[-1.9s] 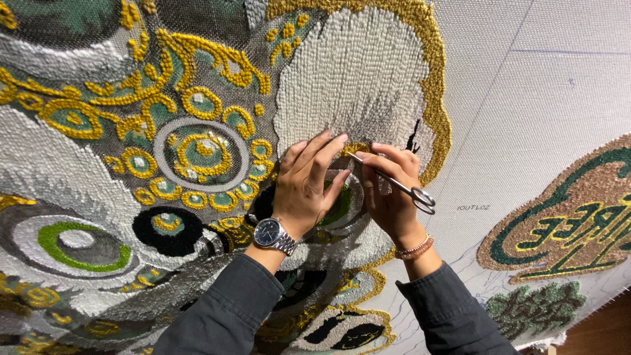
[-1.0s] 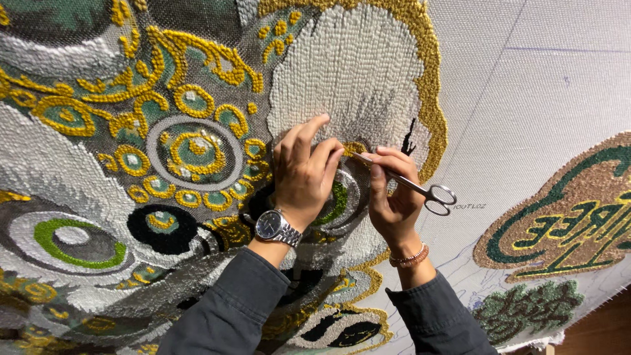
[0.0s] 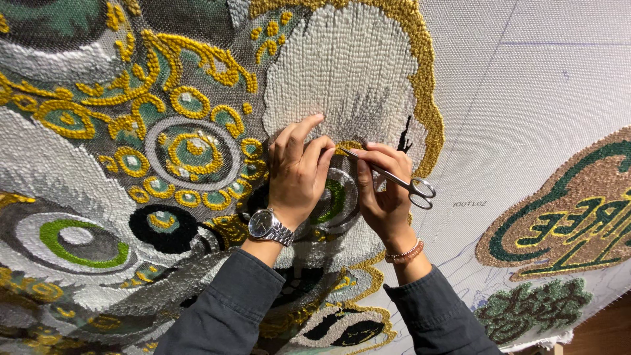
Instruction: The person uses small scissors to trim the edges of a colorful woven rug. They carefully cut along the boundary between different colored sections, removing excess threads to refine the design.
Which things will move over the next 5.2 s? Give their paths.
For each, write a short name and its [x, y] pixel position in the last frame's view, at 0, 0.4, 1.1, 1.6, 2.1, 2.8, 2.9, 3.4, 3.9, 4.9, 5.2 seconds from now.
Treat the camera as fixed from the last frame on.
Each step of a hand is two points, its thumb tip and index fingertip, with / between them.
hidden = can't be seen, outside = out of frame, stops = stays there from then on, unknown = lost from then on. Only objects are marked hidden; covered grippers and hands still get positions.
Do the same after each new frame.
left hand: [333, 151]/[329, 145] [343, 160]/[331, 153] [339, 174]/[331, 173] [338, 168]/[331, 152] [336, 165]/[335, 136] stops

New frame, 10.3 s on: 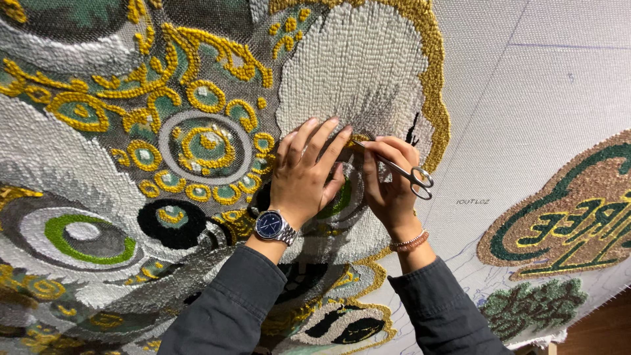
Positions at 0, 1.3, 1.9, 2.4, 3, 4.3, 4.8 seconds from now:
left hand: [341, 165]/[348, 131] [340, 163]/[343, 127] [341, 163]/[344, 127] [340, 167]/[350, 130] [353, 152]/[347, 127] [356, 152]/[360, 119] [355, 150]/[360, 118]

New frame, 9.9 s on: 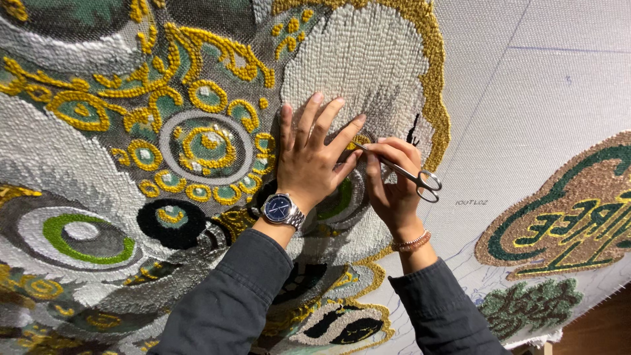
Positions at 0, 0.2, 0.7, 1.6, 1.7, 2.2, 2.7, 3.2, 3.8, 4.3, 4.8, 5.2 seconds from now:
small silver scissors: [401, 171] [398, 167] [401, 170] [402, 169] [403, 169] [419, 174] [403, 171] [397, 171] [401, 171] [396, 170] [401, 173] [413, 175]
right hand: [370, 155]/[372, 147] [368, 153]/[370, 143] [371, 154]/[374, 145] [371, 155]/[373, 145] [372, 154]/[374, 145] [388, 157]/[391, 150] [372, 156]/[376, 148] [366, 155]/[370, 146] [370, 156]/[373, 148] [367, 155]/[371, 146] [371, 157]/[373, 148] [381, 157]/[383, 149]

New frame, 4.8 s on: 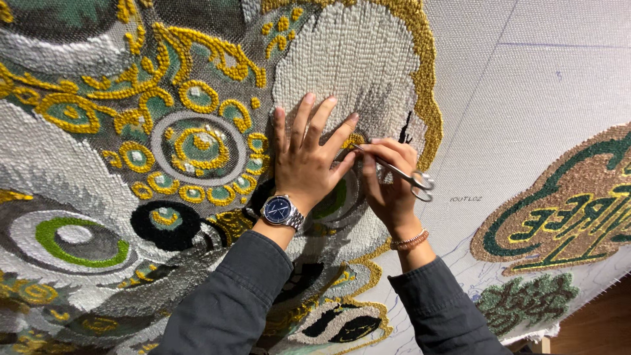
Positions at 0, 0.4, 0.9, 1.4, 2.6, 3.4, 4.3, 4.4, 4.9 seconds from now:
small silver scissors: [396, 172] [408, 173] [396, 170] [394, 170] [401, 170] [410, 172] [407, 168] [413, 171] [409, 168]
right hand: [366, 156]/[368, 147] [376, 155]/[378, 148] [366, 155]/[369, 146] [365, 156]/[368, 148] [369, 154]/[371, 145] [377, 155]/[380, 146] stops

